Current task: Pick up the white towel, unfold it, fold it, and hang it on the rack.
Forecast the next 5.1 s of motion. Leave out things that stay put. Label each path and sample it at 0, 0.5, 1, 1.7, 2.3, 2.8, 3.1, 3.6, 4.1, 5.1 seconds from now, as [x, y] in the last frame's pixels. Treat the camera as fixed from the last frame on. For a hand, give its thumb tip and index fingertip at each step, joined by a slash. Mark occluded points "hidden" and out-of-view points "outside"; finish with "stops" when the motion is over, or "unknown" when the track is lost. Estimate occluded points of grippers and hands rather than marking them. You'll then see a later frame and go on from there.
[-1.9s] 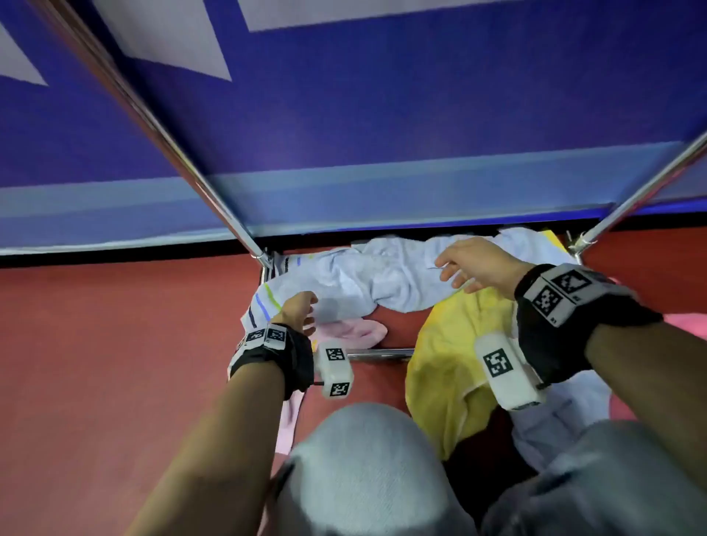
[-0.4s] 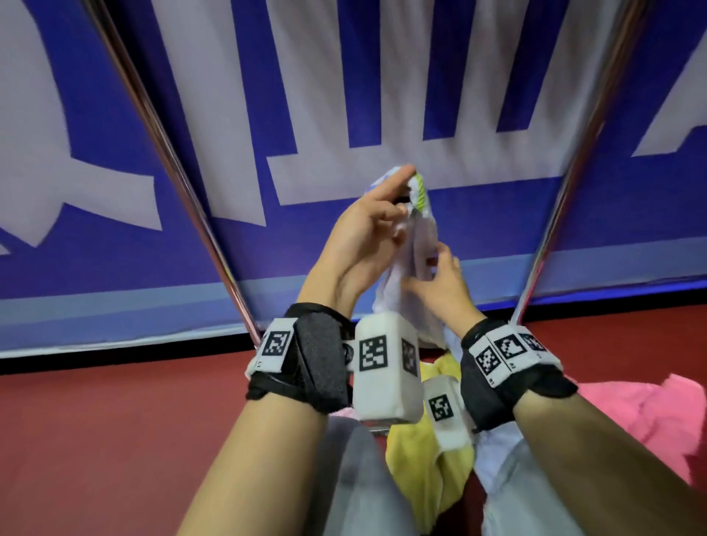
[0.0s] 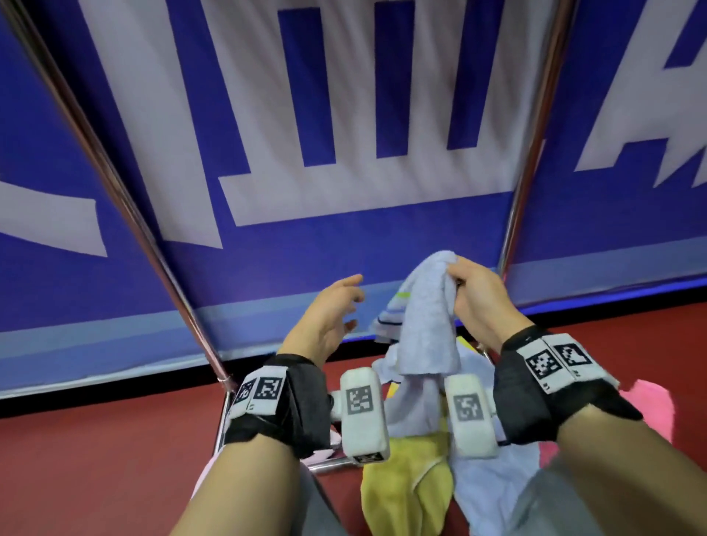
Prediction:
white striped towel: [424, 332] [423, 314] [408, 347] [409, 327] [435, 343] [410, 380] [402, 373] [409, 373] [416, 362] [399, 318]
left hand: [362, 298]/[365, 274] [391, 320]/[386, 322] [390, 280]/[389, 271] [352, 256]/[340, 236] [353, 309]/[352, 313] [369, 285]/[377, 279] [369, 259]/[361, 232] [329, 258]/[314, 233] [310, 286]/[298, 271] [249, 238]/[254, 245]
right hand: [440, 271]/[433, 270] [461, 244]/[444, 243] [394, 298]/[397, 277] [457, 298]/[447, 297] [474, 269]/[467, 266] [407, 318]/[406, 306] [379, 338]/[383, 338] [442, 348]/[437, 345] [491, 299]/[494, 296] [540, 218]/[531, 208]

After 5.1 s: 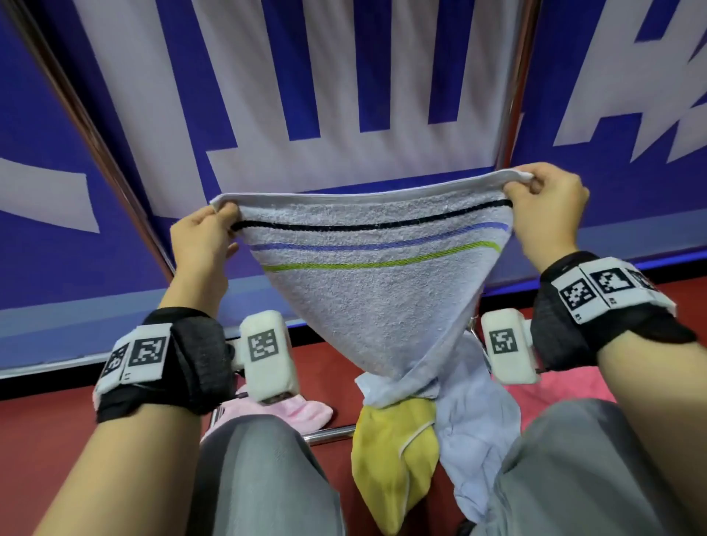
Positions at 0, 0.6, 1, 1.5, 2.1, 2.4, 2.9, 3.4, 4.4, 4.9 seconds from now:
white striped towel: [381, 282] [356, 203] [350, 194] [340, 167] [363, 163] [385, 192] [394, 204] [392, 213] [444, 189] [412, 164]
left hand: [235, 204]/[239, 209] [141, 5]/[149, 6] outside outside outside outside outside outside [323, 18]/[323, 44] outside
right hand: [512, 181]/[505, 173] [558, 2]/outside outside outside outside outside outside outside/[400, 1] outside outside

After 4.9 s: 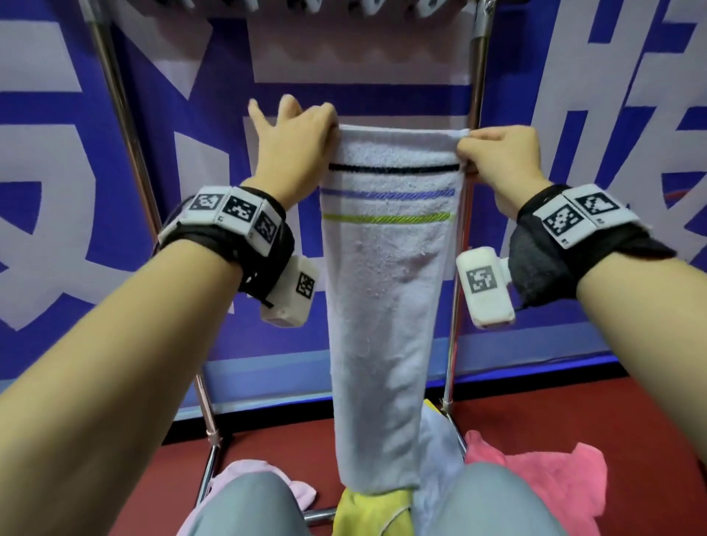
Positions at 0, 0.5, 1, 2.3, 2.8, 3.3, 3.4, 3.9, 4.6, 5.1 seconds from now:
white striped towel: [384, 304] [374, 297] [372, 316] [354, 340] [369, 342] [372, 341] [371, 345] [395, 346] [358, 334] [360, 343]
left hand: [330, 123]/[323, 131] [308, 109]/[312, 119] [311, 123]/[303, 129] [333, 217]/[342, 196] [354, 221]/[353, 191] [362, 223]/[357, 194] [360, 223]/[357, 195] [372, 199]/[359, 205] [336, 173]/[349, 171] [359, 174]/[344, 179]
right hand: [453, 151]/[444, 143] [443, 145]/[435, 134] [439, 156]/[434, 150] [367, 241]/[353, 239] [384, 224]/[380, 210] [382, 224]/[376, 216] [381, 224]/[376, 221] [406, 200]/[405, 200] [393, 178]/[389, 173] [387, 185]/[383, 182]

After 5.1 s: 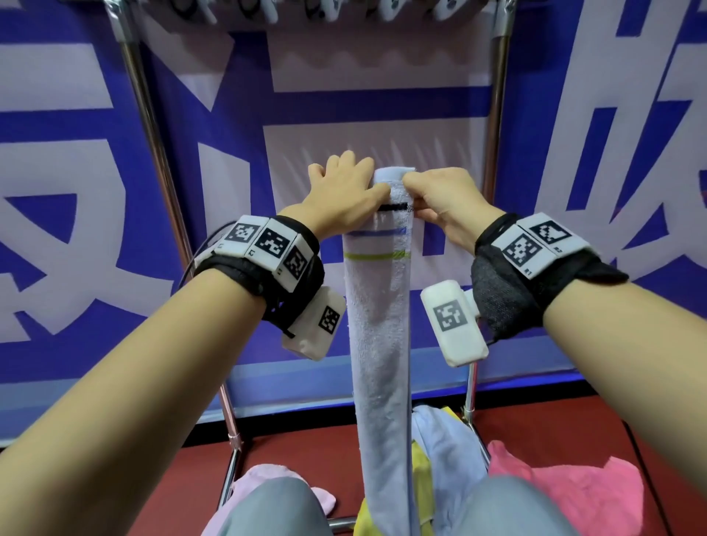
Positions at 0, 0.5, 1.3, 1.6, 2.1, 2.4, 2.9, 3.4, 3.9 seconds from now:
white striped towel: [380, 348] [372, 344] [369, 336] [374, 328] [372, 326] [370, 318] [352, 312] [337, 321] [398, 350]
left hand: [378, 179]/[363, 184] [372, 178]/[368, 185] [367, 177]/[367, 182] [373, 175]/[373, 180] [361, 162]/[361, 169] [362, 149]/[361, 157] [314, 140]/[312, 144] [200, 179]/[184, 177] [350, 247]/[349, 261]
right hand: [406, 189]/[402, 186] [399, 240]/[395, 242] [382, 358]/[382, 366] [392, 359]/[390, 359] [392, 356]/[392, 351] [389, 365]/[387, 362] [387, 367]/[388, 354] [394, 332]/[402, 334] [377, 241]/[376, 244]

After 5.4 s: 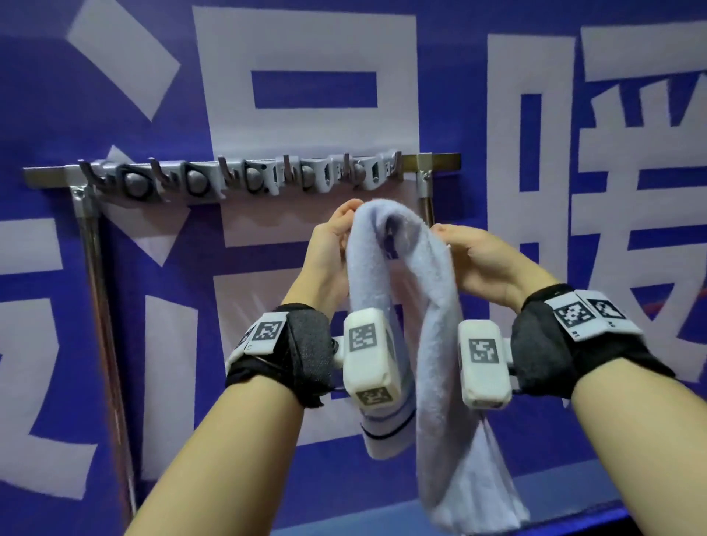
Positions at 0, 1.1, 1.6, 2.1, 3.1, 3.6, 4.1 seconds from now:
white striped towel: [431, 309] [408, 256] [399, 263] [404, 256] [407, 259] [408, 260] [414, 267]
left hand: [365, 217]/[373, 213] [380, 200]/[391, 193] [376, 239]/[387, 254] [407, 297]/[412, 311] unknown
right hand: [417, 237]/[417, 244] [398, 185]/[398, 185] [408, 245]/[393, 248] [426, 312]/[414, 314] unknown

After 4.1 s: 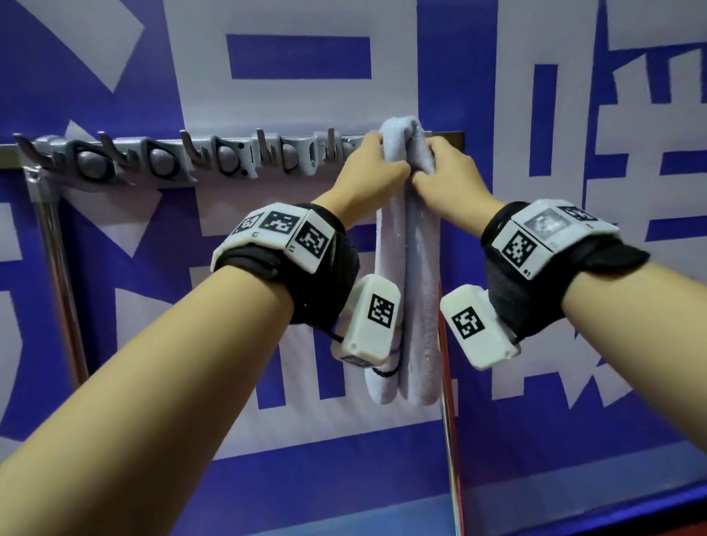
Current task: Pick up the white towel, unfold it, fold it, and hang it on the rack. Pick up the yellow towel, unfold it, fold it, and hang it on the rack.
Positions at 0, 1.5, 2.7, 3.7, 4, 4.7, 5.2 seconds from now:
white striped towel: [409, 260] [406, 261] [390, 299] stops
left hand: [407, 169]/[403, 158] [375, 182]/[387, 198] [331, 494]/[345, 487] outside outside outside outside
right hand: [418, 170]/[413, 160] [424, 130]/[398, 111] [415, 476]/[397, 470] outside outside outside outside

